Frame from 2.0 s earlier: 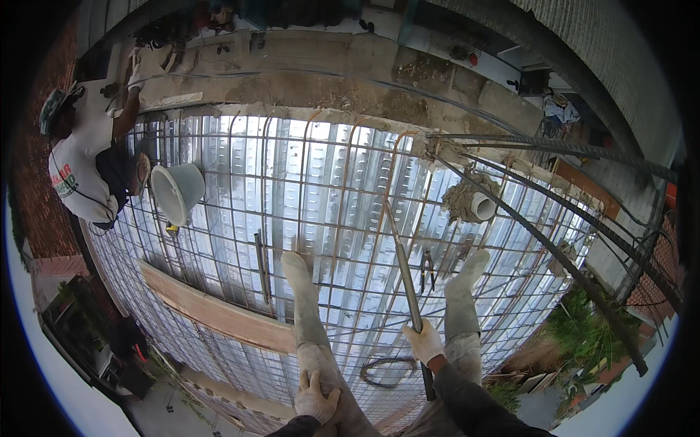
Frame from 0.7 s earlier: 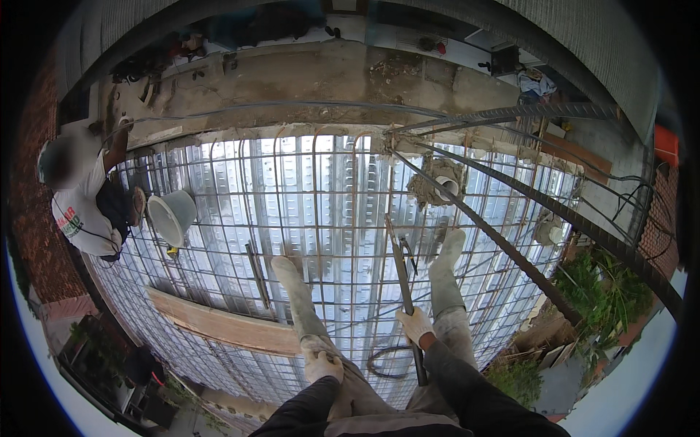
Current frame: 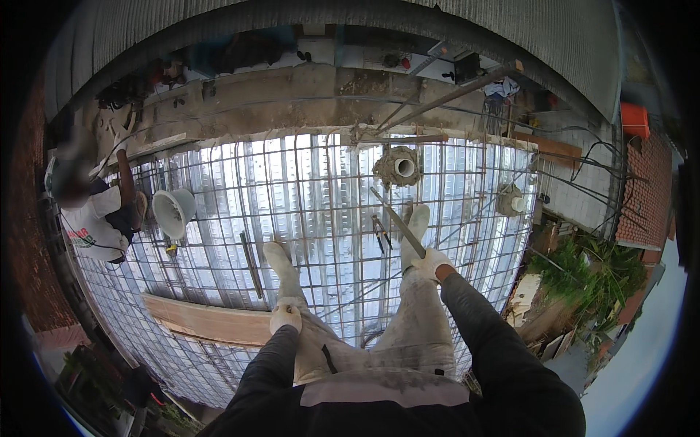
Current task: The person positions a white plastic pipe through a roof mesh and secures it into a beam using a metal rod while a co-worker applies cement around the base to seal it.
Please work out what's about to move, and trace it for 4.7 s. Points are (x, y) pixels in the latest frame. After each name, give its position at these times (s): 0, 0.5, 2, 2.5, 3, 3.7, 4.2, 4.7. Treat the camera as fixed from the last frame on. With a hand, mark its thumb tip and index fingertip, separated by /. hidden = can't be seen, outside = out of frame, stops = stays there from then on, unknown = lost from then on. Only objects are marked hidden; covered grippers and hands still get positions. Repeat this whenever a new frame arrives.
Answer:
long metal rebar-bending rod: (413, 240) (458, 275) (491, 277) (490, 293) (491, 307) (489, 310) (503, 259) (450, 201)
left hand: (295, 307)/(287, 305) (334, 325)/(324, 319) (397, 363)/(385, 354) (378, 372)/(370, 362) (380, 368)/(373, 358) (382, 370)/(374, 361) (415, 334)/(401, 324) (390, 331)/(365, 323)
right hand: (412, 262)/(424, 259) (455, 296)/(463, 295) (491, 306)/(499, 298) (485, 321)/(495, 314) (489, 335)/(499, 328) (489, 335)/(499, 331) (512, 284)/(519, 276) (460, 224)/(464, 217)

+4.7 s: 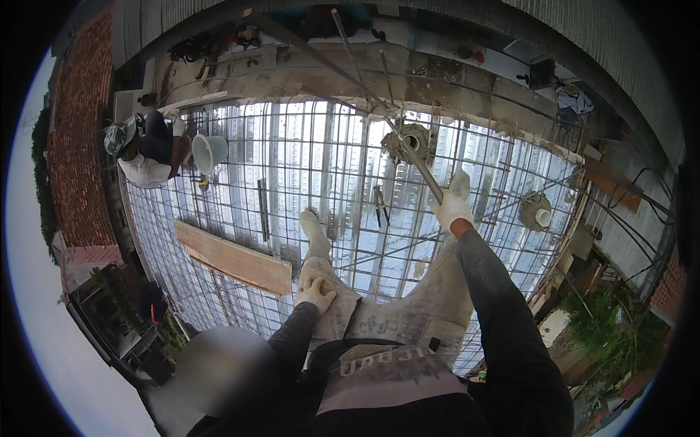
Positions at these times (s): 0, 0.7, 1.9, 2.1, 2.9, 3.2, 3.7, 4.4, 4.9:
long metal rebar-bending rod: (430, 181) (406, 140) (414, 135) (414, 138) (434, 158) (411, 172) (380, 176) (398, 172) (406, 163)
left hand: (333, 294)/(317, 279) (325, 282)/(318, 283) (327, 282)/(317, 284) (329, 283)/(318, 284) (448, 196)/(464, 198) (418, 200)/(431, 202) (369, 207)/(381, 211) (399, 217)/(407, 222) (424, 222)/(428, 221)
right hand: (435, 208)/(445, 203) (409, 159)/(418, 157) (418, 152)/(430, 148) (418, 155)/(431, 152) (444, 184)/(452, 184) (416, 198)/(424, 202) (373, 204)/(379, 209) (390, 201)/(398, 206) (400, 179)/(408, 182)

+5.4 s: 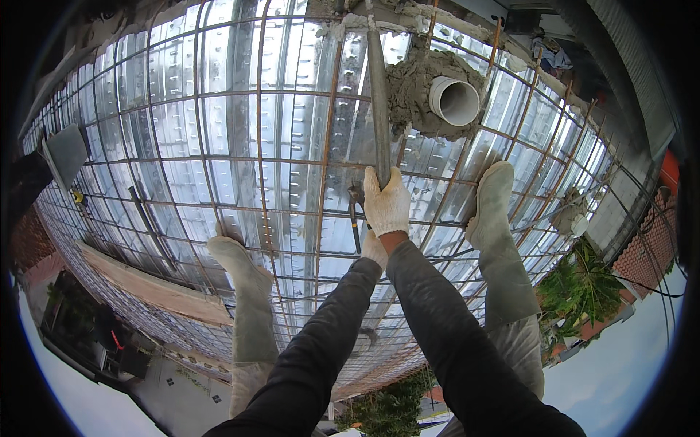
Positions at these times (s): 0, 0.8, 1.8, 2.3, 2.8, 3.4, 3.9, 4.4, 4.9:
long metal rebar-bending rod: (382, 133) (337, 134) (321, 128) (391, 182) (461, 405) (627, 311) (584, 323) (577, 334) (571, 295)
left hand: (378, 222)/(391, 213) (318, 220)/(333, 217) (303, 224)/(317, 228) (387, 347)/(367, 309) unknown
right hand: (369, 169)/(382, 177) (304, 164)/(322, 174) (283, 161)/(297, 170) (353, 275)/(357, 282) (437, 422)/(440, 431) (611, 339)/(605, 347) (571, 376)/(571, 366) (564, 394)/(569, 371) (564, 355)/(569, 327)

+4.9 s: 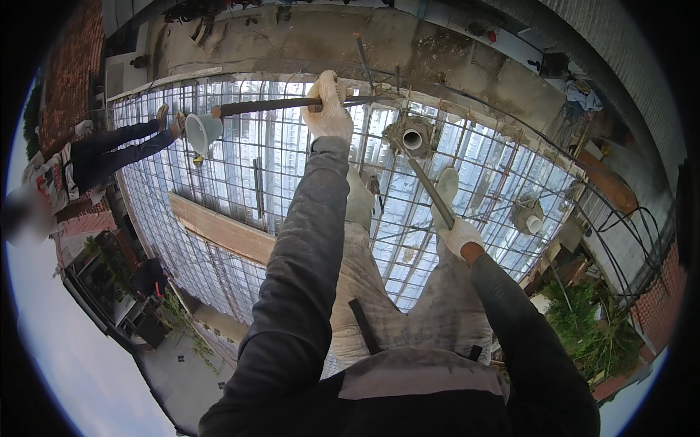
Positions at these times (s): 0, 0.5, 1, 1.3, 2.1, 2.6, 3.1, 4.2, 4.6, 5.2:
long metal rebar-bending rod: (440, 203) (376, 178) (381, 163) (382, 162) (358, 150) (343, 143) (359, 155) (505, 264) (512, 262) (497, 285)
left hand: (325, 73)/(336, 95) (336, 85)/(334, 72) (352, 197)/(353, 192) (375, 201)/(385, 209) (339, 199)/(341, 205) (317, 187)/(314, 189) (343, 207)/(340, 211) (329, 89)/(336, 90) (325, 90)/(331, 92) (317, 67)/(315, 68)
right hand: (443, 233)/(454, 230) (367, 192)/(372, 198) (373, 171)/(377, 177) (369, 173)/(373, 178) (341, 162)/(346, 169) (324, 149)/(326, 155) (341, 167)/(341, 175) (502, 292)/(511, 292) (510, 286)/(520, 286) (486, 317)/(492, 320)

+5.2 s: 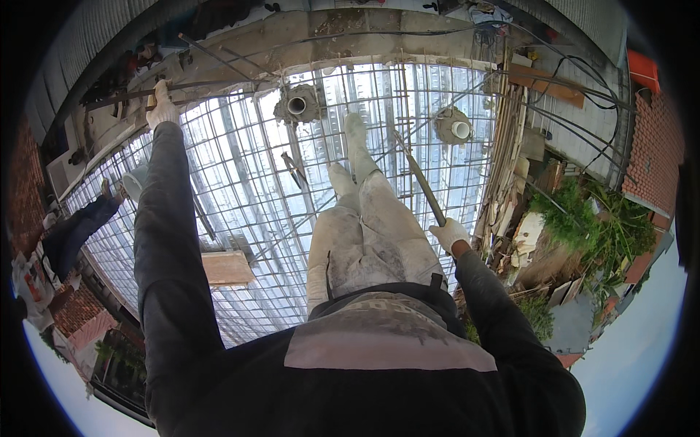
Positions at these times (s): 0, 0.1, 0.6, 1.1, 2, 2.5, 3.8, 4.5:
long metal rebar-bending rod: (428, 192) (439, 213) (459, 213) (454, 151) (363, 94) (351, 80) (346, 107) (337, 117)
left hand: (162, 80)/(166, 82) (176, 85)/(168, 95) (331, 233)/(326, 223) (371, 235)/(358, 231) (392, 150)/(389, 150) (381, 110)/(377, 110) (376, 131)/(383, 125) (357, 156)/(366, 151)
right hand: (432, 229)/(444, 231) (440, 250)/(451, 250) (460, 249)/(469, 254) (474, 186)/(484, 181) (373, 106)/(383, 106) (357, 88)/(366, 85) (344, 116)/(355, 115) (331, 131)/(342, 131)

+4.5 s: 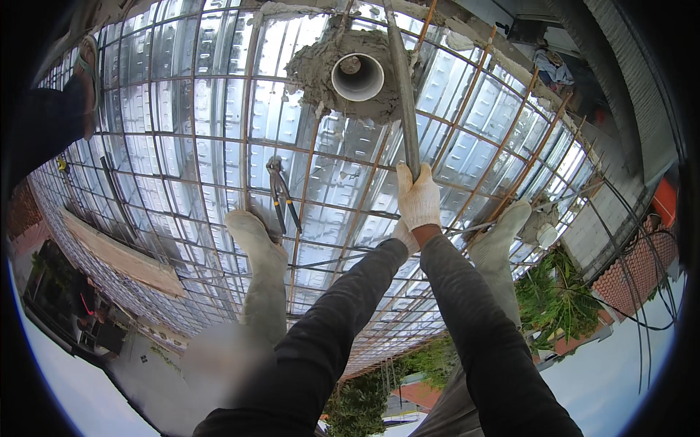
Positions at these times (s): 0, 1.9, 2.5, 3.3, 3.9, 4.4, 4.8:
long metal rebar-bending rod: (410, 131) (304, 135) (491, 189) (479, 122) (357, 151) (267, 115) (240, 91)
left hand: (406, 211)/(422, 206) (279, 262)/(271, 253) (437, 305)/(426, 296) (476, 285)/(457, 266) (358, 281)/(357, 278) (226, 224)/(221, 228) (190, 177)/(184, 180)
right hand: (400, 166)/(417, 170) (255, 175)/(263, 195) (507, 242)/(512, 243) (500, 180)/(503, 187) (331, 197)/(348, 211) (221, 135)/(231, 158) (203, 102)/(200, 121)

